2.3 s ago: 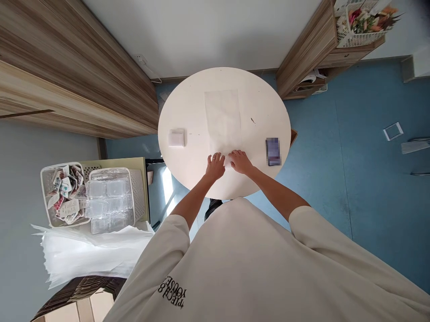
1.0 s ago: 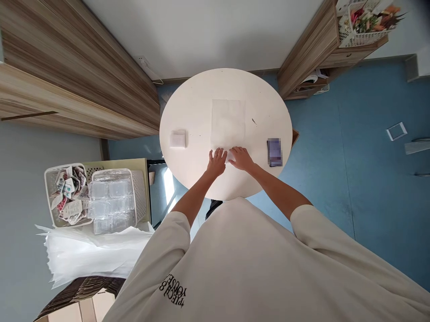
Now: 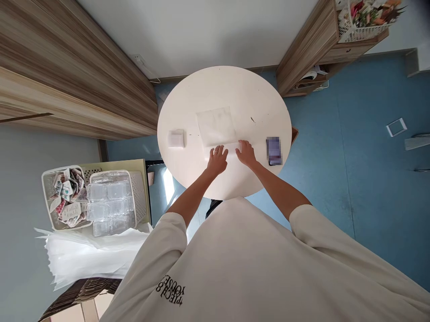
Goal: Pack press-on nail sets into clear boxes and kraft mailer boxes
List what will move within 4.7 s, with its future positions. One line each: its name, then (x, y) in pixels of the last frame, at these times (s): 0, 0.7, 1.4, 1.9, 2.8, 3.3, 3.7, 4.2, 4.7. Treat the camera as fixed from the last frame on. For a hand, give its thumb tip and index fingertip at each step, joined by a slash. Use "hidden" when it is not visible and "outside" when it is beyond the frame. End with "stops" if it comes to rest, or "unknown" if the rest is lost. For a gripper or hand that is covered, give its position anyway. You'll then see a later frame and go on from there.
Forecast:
left hand: (222, 162)/(227, 151) (230, 161)/(230, 148) (210, 157)/(208, 146) unknown
right hand: (236, 149)/(237, 143) (235, 152)/(236, 151) (225, 158)/(223, 148) (224, 158)/(223, 148) (228, 158)/(223, 149) (225, 134)/(230, 131) (232, 130)/(234, 126) (213, 126)/(218, 121) unknown

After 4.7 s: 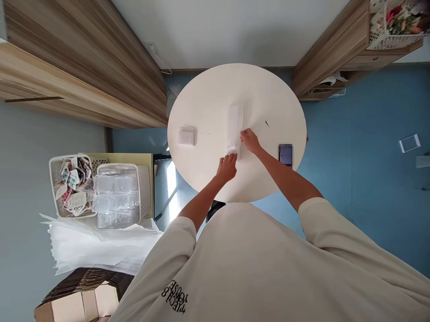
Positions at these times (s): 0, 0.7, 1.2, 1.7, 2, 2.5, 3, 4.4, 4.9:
white foam-wrapped nail box: (234, 132) (234, 132) (232, 132) (232, 140) (238, 147) (237, 155) (232, 154) (211, 140) (204, 138)
left hand: (233, 167)/(238, 155) (229, 170)/(238, 160) (227, 164)/(235, 149) (233, 161)/(233, 161) (228, 160)/(229, 156) (226, 168)/(231, 156) (233, 165)/(231, 163) (197, 159)/(196, 143) (193, 159)/(194, 143)

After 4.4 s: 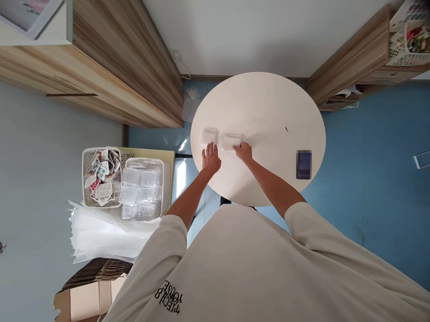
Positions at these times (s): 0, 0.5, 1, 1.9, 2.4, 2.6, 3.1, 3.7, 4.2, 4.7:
kraft mailer box: (91, 299) (91, 299) (91, 299) (91, 299) (91, 299) (104, 290) (105, 284) (91, 297) (75, 279) (198, 189)
left hand: (217, 160)/(217, 144) (214, 159)/(215, 143) (216, 166)/(216, 150) (193, 245)/(183, 233) (138, 311)/(128, 303) (135, 312)/(131, 306) (130, 312)/(134, 305) outside/(107, 321) outside (207, 235)/(200, 216)
right hand: (235, 147)/(239, 149) (229, 144)/(233, 146) (244, 147)/(245, 146) (201, 221)/(194, 213) (145, 287)/(139, 283) (136, 296)/(131, 292) (131, 291)/(133, 281) (101, 319)/(103, 307) (105, 306)/(89, 298) (226, 216)/(213, 203)

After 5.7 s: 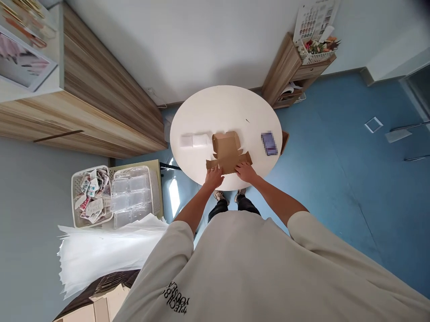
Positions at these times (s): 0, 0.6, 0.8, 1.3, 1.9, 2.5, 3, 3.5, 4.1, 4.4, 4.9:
left hand: (223, 177)/(222, 167) (224, 175)/(222, 168) (225, 171)/(223, 168) (225, 171)/(223, 167) (225, 171)/(221, 158) (225, 172)/(222, 157) (225, 172)/(222, 158) (212, 172)/(210, 162) (216, 171)/(218, 165) (222, 172)/(219, 159) (221, 165)/(218, 164)
right hand: (237, 172)/(235, 170) (239, 170)/(237, 169) (237, 169)/(237, 169) (239, 144)/(239, 144) (242, 150)/(241, 153) (233, 166)/(230, 158) (234, 169)/(229, 158) stops

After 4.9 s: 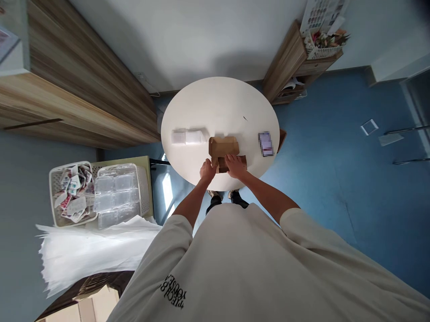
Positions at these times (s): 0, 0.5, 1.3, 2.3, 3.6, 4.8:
left hand: (215, 165)/(212, 163) (212, 167)/(212, 169) (218, 173)/(221, 157) stops
right hand: (228, 171)/(225, 157) (229, 171)/(225, 157) (231, 170)/(228, 158) (239, 168)/(238, 162) (235, 165)/(235, 167) (210, 139)/(210, 137)

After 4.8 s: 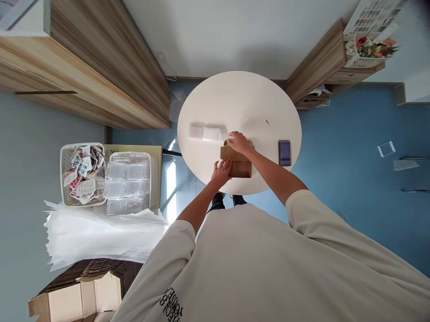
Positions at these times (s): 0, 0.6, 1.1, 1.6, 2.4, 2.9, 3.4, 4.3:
white foam-wrapped nail box: (212, 134) (212, 134) (212, 134) (243, 146) (241, 170) stops
left hand: (230, 177)/(234, 161) (230, 178)/(233, 162) (230, 178)/(233, 161) (230, 177)/(233, 161) (230, 177)/(233, 161) (230, 176)/(233, 161) (207, 147)/(203, 139) (200, 141)/(195, 140)
right hand: (229, 140)/(228, 137) (211, 134)/(213, 129) (216, 134)/(215, 130) (247, 145)/(246, 142) (248, 171)/(244, 170) (241, 178)/(238, 171) (241, 176)/(238, 160) (241, 176)/(238, 161)

